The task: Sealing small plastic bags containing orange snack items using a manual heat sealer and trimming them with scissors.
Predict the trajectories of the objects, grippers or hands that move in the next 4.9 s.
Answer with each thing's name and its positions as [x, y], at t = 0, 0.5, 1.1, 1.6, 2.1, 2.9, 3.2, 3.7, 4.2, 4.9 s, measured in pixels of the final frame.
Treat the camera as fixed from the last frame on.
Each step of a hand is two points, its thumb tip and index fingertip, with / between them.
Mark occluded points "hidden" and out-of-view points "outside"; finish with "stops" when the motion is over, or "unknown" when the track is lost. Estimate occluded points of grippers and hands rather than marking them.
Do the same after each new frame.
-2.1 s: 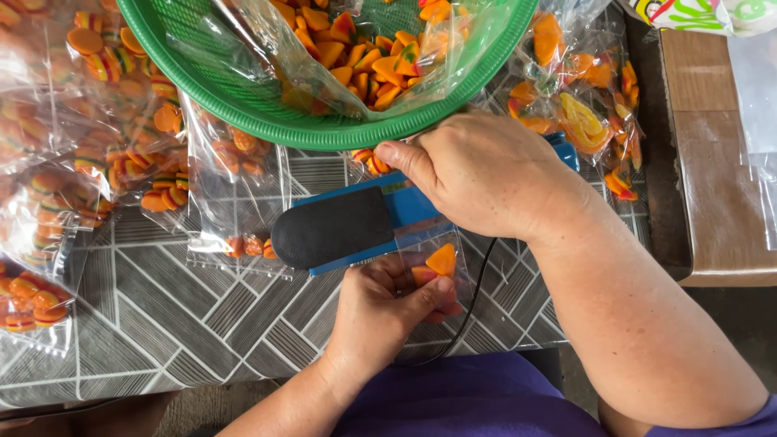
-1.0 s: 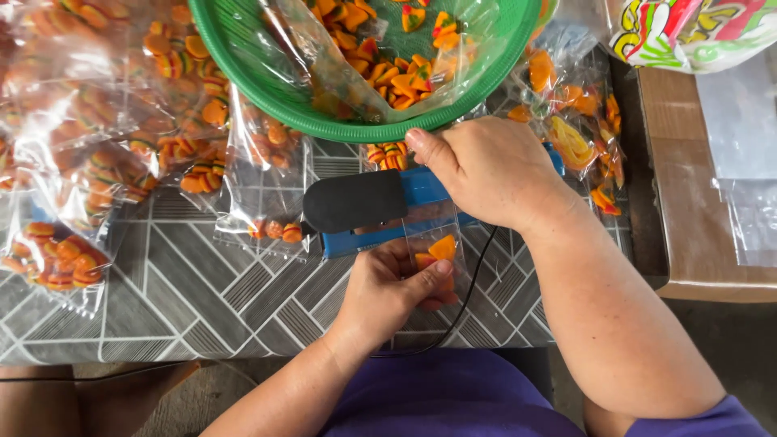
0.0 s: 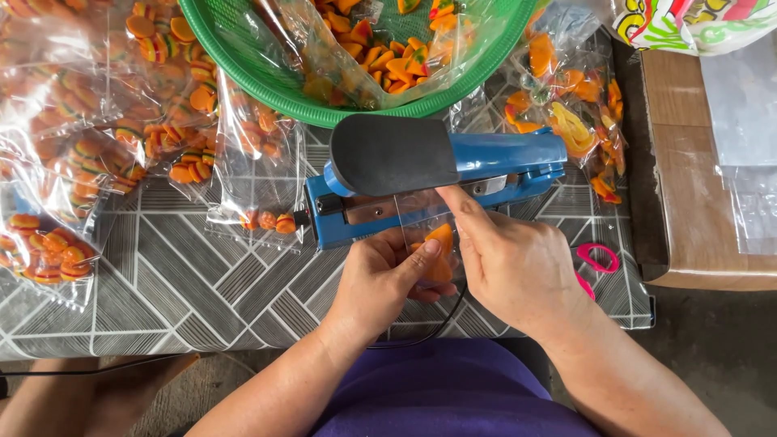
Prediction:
narrow clear plastic bag with orange gummies: [430, 238] [429, 233] [435, 235] [440, 233] [438, 232] [429, 235] [427, 234] [430, 231] [431, 241] [490, 289]
left hand: [435, 241]/[443, 244] [434, 240]/[443, 242] [435, 246]/[426, 241] [434, 234]/[439, 202] [429, 232]/[434, 204] [411, 225]/[416, 192] [406, 217]/[418, 240] [418, 226]/[419, 235] [408, 241]/[412, 237] [462, 301]/[463, 293]
right hand: [466, 224]/[442, 185] [469, 220]/[444, 188] [486, 214]/[478, 203] [477, 223]/[445, 212] [468, 229]/[437, 218] [449, 211]/[441, 234] [443, 205]/[442, 231] [446, 215]/[427, 217] [442, 277]/[453, 269] [539, 271]/[539, 260]

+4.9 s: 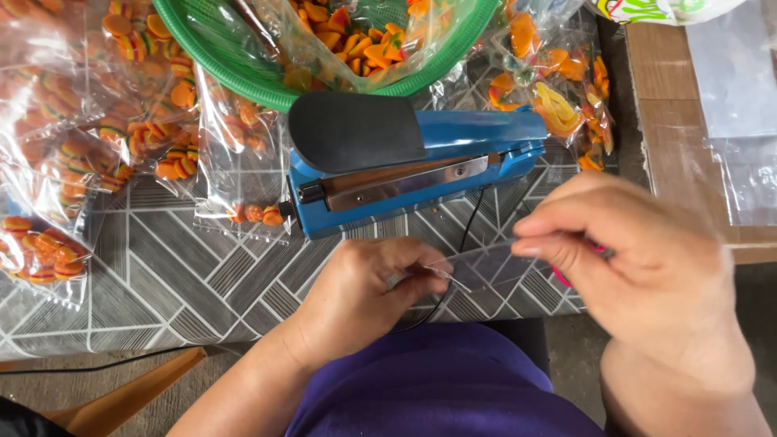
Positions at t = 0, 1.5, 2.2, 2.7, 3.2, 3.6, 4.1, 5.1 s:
narrow clear plastic bag with orange gummies: [471, 267] [422, 229] [402, 237] [399, 232] [399, 237] [434, 251] [454, 259] [419, 251]
pinch of orange pizza-slice gummies: hidden outside outside outside outside [485, 194] [490, 234] [434, 210]
left hand: [447, 281]/[447, 273] [423, 221]/[436, 200] [400, 216]/[382, 251] [394, 211]/[408, 216] [397, 214]/[411, 219] [439, 244]/[450, 203] [459, 260]/[466, 217] [444, 235]/[432, 184]
right hand: [516, 246]/[516, 235] outside [409, 16]/outside outside outside [503, 209]/[486, 206] [503, 247]/[485, 256] [467, 203]/[444, 219]

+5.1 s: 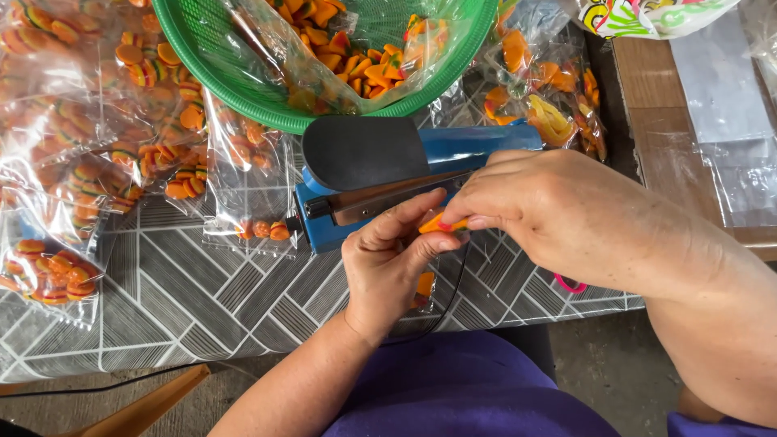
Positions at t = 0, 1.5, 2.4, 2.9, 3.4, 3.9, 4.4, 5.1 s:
narrow clear plastic bag with orange gummies: [427, 263] [438, 268] [456, 282] [452, 313] [435, 296] [416, 285] [412, 262] [414, 261]
pinch of orange pizza-slice gummies: [442, 223] [451, 249] [465, 269] [455, 295] [430, 282] [420, 273] [404, 234] [411, 232]
left hand: [451, 247]/[436, 198] [450, 231]/[426, 209] [474, 300]/[471, 284] [472, 324]/[475, 301] [450, 295]/[454, 270] [403, 255]/[415, 248] [421, 252]/[424, 249] [428, 247]/[431, 249]
right hand: [472, 216]/[452, 232] [469, 240]/[471, 241] [480, 257]/[479, 251] [474, 284]/[477, 277] [443, 264]/[447, 205] [442, 231]/[437, 243] [455, 224]/[454, 210] [486, 128]/[468, 134]

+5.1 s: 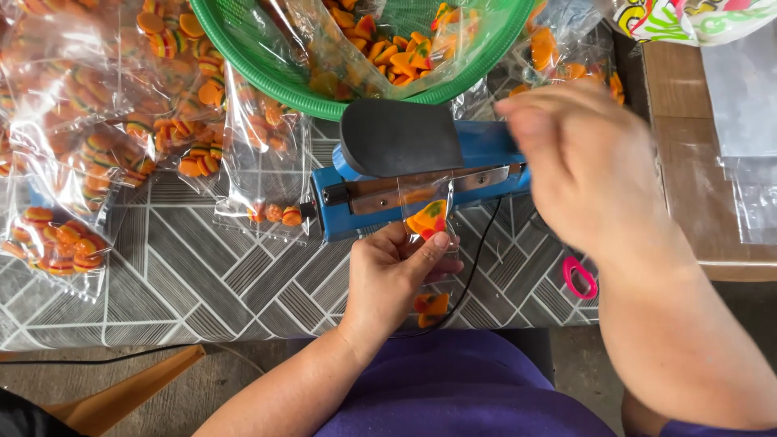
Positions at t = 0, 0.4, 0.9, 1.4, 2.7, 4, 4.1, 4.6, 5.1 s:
blue heat sealer with black-padded lever: [439, 159] [429, 171] [423, 172] [422, 174] [420, 174] [424, 172] [425, 172] [446, 159] [446, 159]
pink-handled scissors: [575, 267] [575, 267] [575, 267] [575, 267] [575, 267] [575, 267] [575, 267] [575, 267] [578, 250]
left hand: [445, 236]/[445, 239] [441, 236]/[443, 242] [440, 238]/[446, 240] [451, 267]/[446, 259] [452, 271]/[444, 259] [451, 268]/[430, 262] [447, 266]/[429, 262] [443, 270]/[442, 243] [439, 272]/[436, 242]
right hand: [524, 112]/[499, 121] [428, 119]/[506, 169] [399, 114]/[487, 155] [397, 117]/[481, 160] [398, 120]/[433, 157] [404, 115]/[436, 153] [412, 109]/[441, 149] [617, 186]/[618, 177] [604, 282]/[604, 250]

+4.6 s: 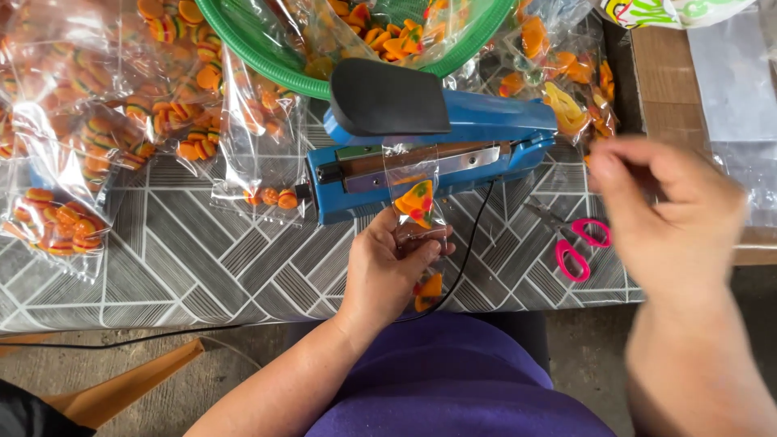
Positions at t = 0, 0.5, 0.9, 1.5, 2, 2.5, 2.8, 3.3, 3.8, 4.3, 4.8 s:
pink-handled scissors: [569, 234] [568, 231] [566, 234] [581, 263] [510, 251] [498, 247] [493, 248] [477, 250] [468, 250] [466, 252] [542, 247]
left hand: [435, 245]/[433, 219] [430, 247]/[428, 218] [431, 268]/[407, 221] [427, 267]/[432, 226] [426, 265]/[430, 225] [425, 267]/[430, 226] [428, 268]/[431, 226] [427, 269]/[433, 227] [430, 267]/[432, 226] [428, 269]/[433, 227] [433, 271]/[434, 234]
right hand: [600, 155]/[600, 146] [595, 262]/[594, 231] [581, 264]/[579, 216] [583, 285]/[559, 245] [518, 278]/[485, 251] [509, 269]/[475, 249] [504, 276]/[469, 251] [487, 279]/[453, 254] [476, 278]/[445, 253] [477, 276]/[447, 257] [559, 261]/[524, 234]

